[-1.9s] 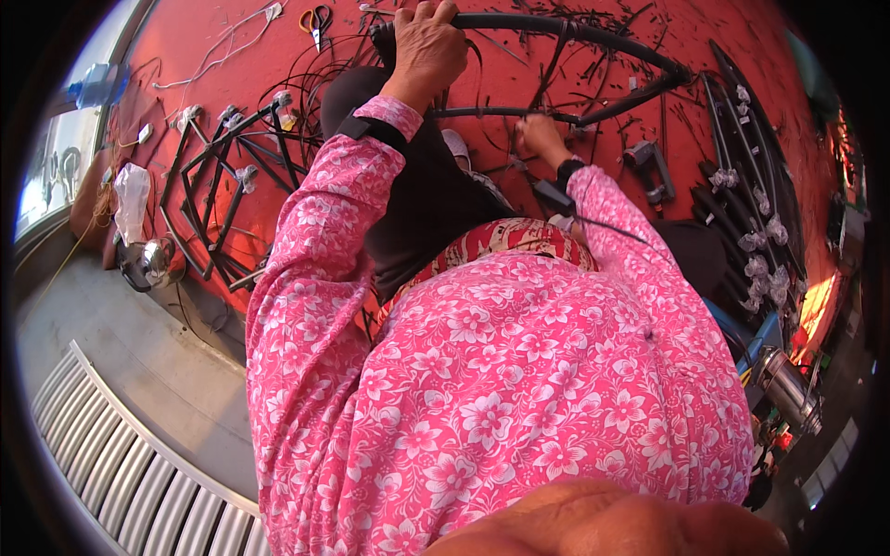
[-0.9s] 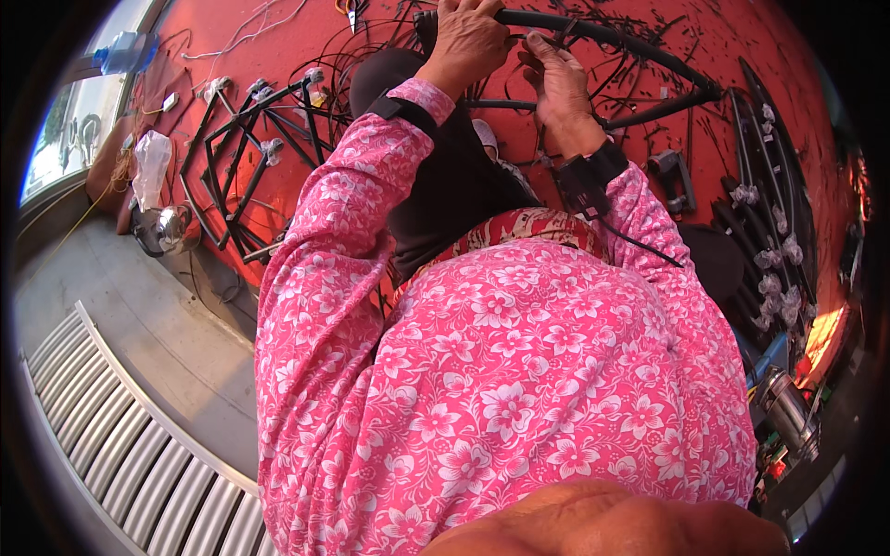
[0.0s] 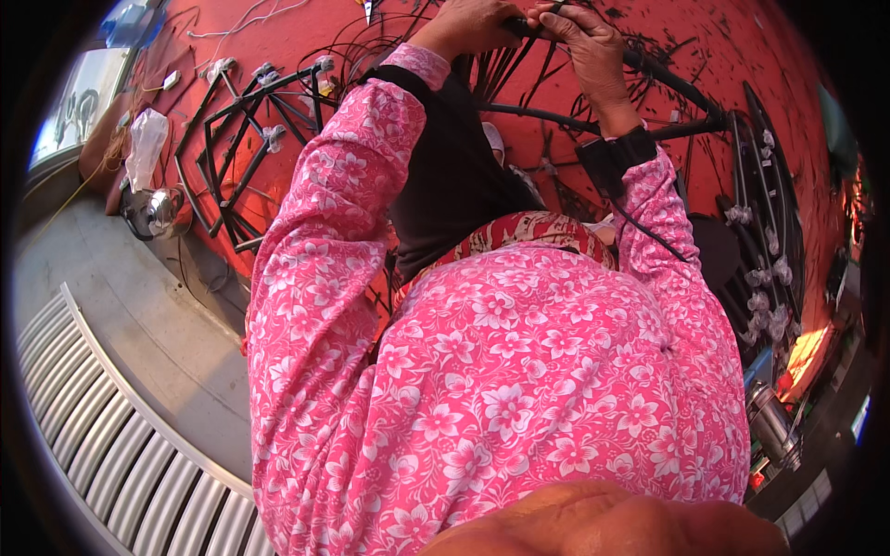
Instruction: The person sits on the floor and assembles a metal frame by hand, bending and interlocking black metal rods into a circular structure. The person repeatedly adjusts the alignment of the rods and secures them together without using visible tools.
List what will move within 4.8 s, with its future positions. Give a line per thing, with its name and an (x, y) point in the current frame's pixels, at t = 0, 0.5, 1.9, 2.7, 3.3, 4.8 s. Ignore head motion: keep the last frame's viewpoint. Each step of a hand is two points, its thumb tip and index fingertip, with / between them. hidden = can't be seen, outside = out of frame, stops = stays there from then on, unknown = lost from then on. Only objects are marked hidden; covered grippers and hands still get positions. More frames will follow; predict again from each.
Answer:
black metal frame with woven strips: (584, 81) (580, 81) (601, 93) (592, 89) (598, 99) (598, 101)
long dark brown rattan strip: (545, 17) (552, 22) (594, 82) (560, 120) (556, 74) (541, 75)
left hand: (510, 40)/(511, 24) (535, 48)/(514, 27) (548, 62)/(541, 39) (546, 49)/(537, 27) (542, 67)/(533, 46) (532, 67)/(530, 48)
right hand: (550, 17)/(541, 11) (561, 9)/(557, 9) (568, 93)/(577, 92) (559, 135)/(552, 135) (549, 90)/(552, 69) (540, 81)/(534, 86)

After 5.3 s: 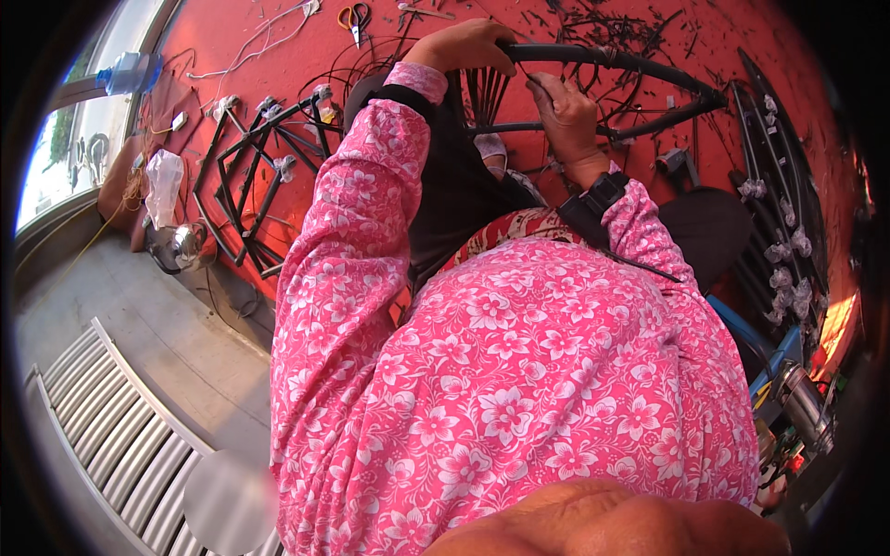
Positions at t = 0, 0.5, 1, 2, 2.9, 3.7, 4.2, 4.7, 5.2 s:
black metal frame with woven strips: (584, 89) (575, 89) (568, 92) (597, 91) outside outside (223, 5) (114, 94) hidden
long dark brown rattan strip: (527, 74) (537, 56) (535, 38) (725, 111) outside (576, 44) (593, 45) (600, 45) outside
left hand: (510, 70)/(510, 49) (511, 72)/(513, 53) (539, 69)/(514, 51) (525, 60)/(506, 52) (233, 79)/(235, 57) (253, 87)/(263, 93) (187, 77)/(198, 81) (90, 153)/(93, 150) (76, 245)/(87, 210)
right hand: (528, 83)/(535, 78) (534, 58)/(544, 55) (538, 34)/(529, 29) (732, 119)/(732, 115) outside (700, 114)/(638, 81) unknown

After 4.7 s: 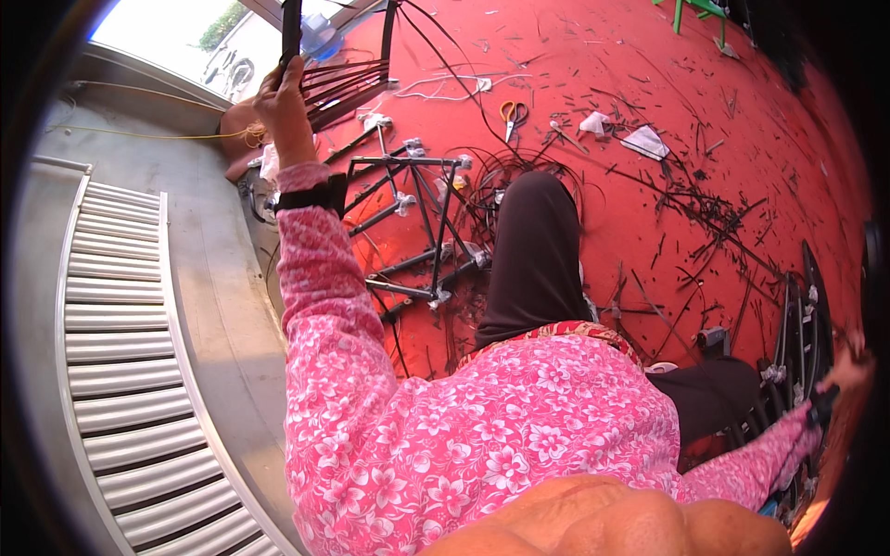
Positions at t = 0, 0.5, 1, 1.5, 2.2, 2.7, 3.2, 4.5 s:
black metal frame with woven strips: (341, 35) outside (529, 7) (375, 34) (510, 44) (471, 50) (424, 51) (529, 74)
long dark brown rattan strip: (695, 215) (631, 105) (762, 166) (708, 122) (624, 76) (789, 184) (634, 226) (674, 127)
left hand: (295, 60)/(295, 60) (280, 105)/(302, 94) (422, 85)/(428, 100) (347, 86)/(338, 91) (365, 161)/(371, 152) (374, 136)/(376, 134) (344, 132)/(346, 128) (366, 175)/(371, 149)

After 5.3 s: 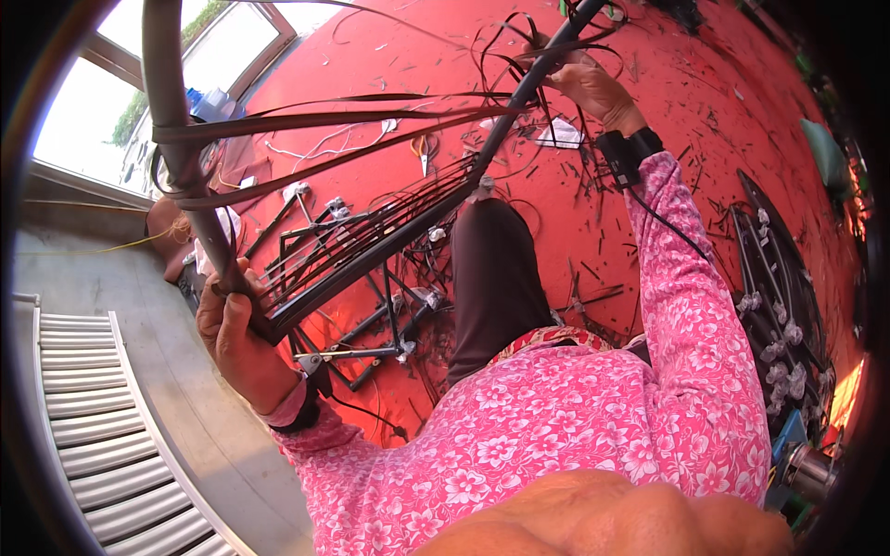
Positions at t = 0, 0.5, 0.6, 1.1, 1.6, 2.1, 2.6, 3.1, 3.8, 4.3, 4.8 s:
black metal frame with woven strips: (375, 118) (406, 132) (428, 139) (483, 154) (487, 168) (477, 159) (461, 160) (447, 152) (280, 131) (239, 148) (317, 108)
long dark brown rattan strip: (521, 56) (549, 53) (556, 52) (570, 86) (572, 80) (574, 77) (568, 86) (588, 98) (651, 111) (602, 85) (529, 94)
left hand: (239, 294)/(241, 261) (279, 298)/(285, 269) (299, 304)/(298, 273) (383, 302)/(367, 276) (389, 301)/(384, 284) (381, 297)/(378, 282) (363, 289)/(369, 283) (346, 275)/(354, 270) (252, 185)/(245, 187) (201, 210)/(193, 208) (218, 246)/(217, 230)
right hand: (550, 69)/(529, 49) (560, 49)/(566, 58) (559, 52)/(566, 61) (562, 82)/(574, 95) (578, 72)/(585, 80) (580, 81)/(589, 85) (572, 87)/(572, 83) (590, 100)/(583, 95) (845, 212)/(841, 205) (747, 113)/(731, 113) (476, 93)/(470, 86)

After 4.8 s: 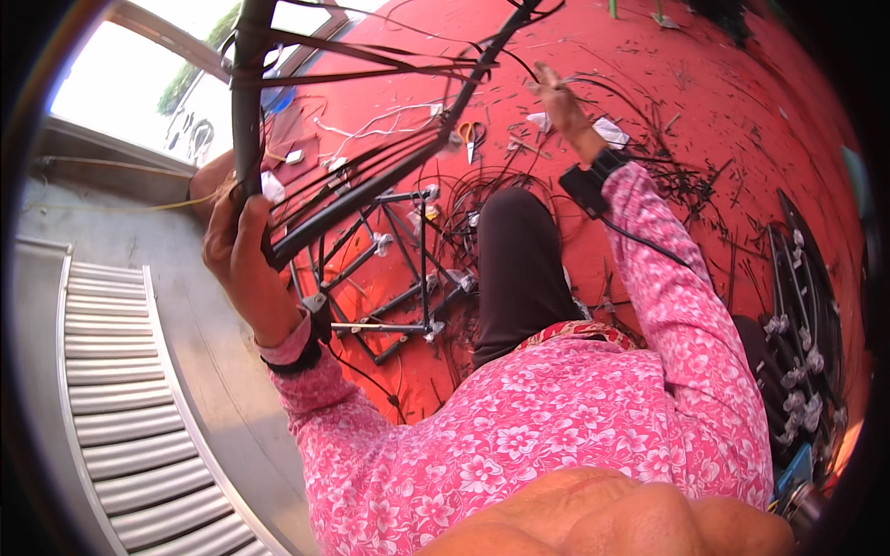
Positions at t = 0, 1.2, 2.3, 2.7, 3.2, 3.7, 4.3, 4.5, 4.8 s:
black metal frame with woven strips: (369, 72) (310, 100) (428, 111) (426, 105) (426, 102) (443, 112) (466, 131) (480, 142) (472, 140)
long dark brown rattan strip: (584, 83) (730, 154) (591, 117) (590, 131) (606, 138) (635, 160) (587, 157) (552, 168) (532, 199)
left hand: (257, 198)/(258, 183) (244, 195)/(239, 190) (308, 220)/(294, 201) (316, 204)/(307, 190) (324, 193)/(316, 180) (336, 195)/(325, 181) (353, 199)/(340, 181) (360, 198)/(344, 178) (359, 184)/(350, 171)
right hand: (531, 78)/(525, 71) (756, 109)/(757, 116) (592, 69)/(587, 70) (580, 90)/(581, 96) (601, 98)/(604, 100) (611, 127)/(611, 126) (663, 108)/(657, 104) (545, 167)/(533, 165) (554, 230)/(535, 218)

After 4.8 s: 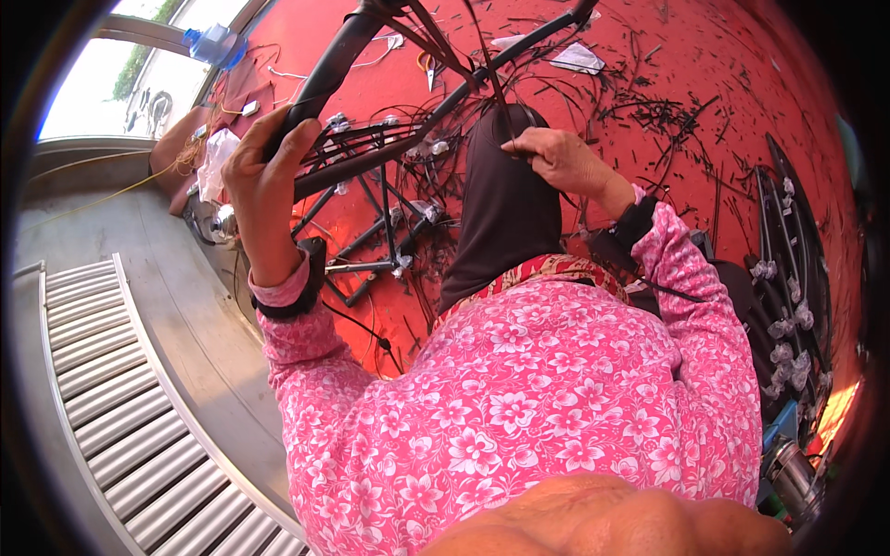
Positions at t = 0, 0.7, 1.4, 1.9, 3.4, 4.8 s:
black metal frame with woven strips: (438, 63) (436, 60) (447, 36) (464, 11) (211, 69) outside
long dark brown rattan strip: (506, 125) (509, 127) (504, 117) (527, 89) (593, 113) (688, 106)
left hand: (307, 123)/(297, 109) (309, 114)/(304, 104) (330, 73)/(329, 71) (344, 50)/(342, 50) (145, 146)/(147, 143) (146, 120)/(164, 99)
right hand: (531, 158)/(510, 145) (519, 145)/(516, 136) (515, 119)/(522, 98) (533, 60)/(528, 40) (587, 43)/(582, 48) (693, 62)/(689, 65)

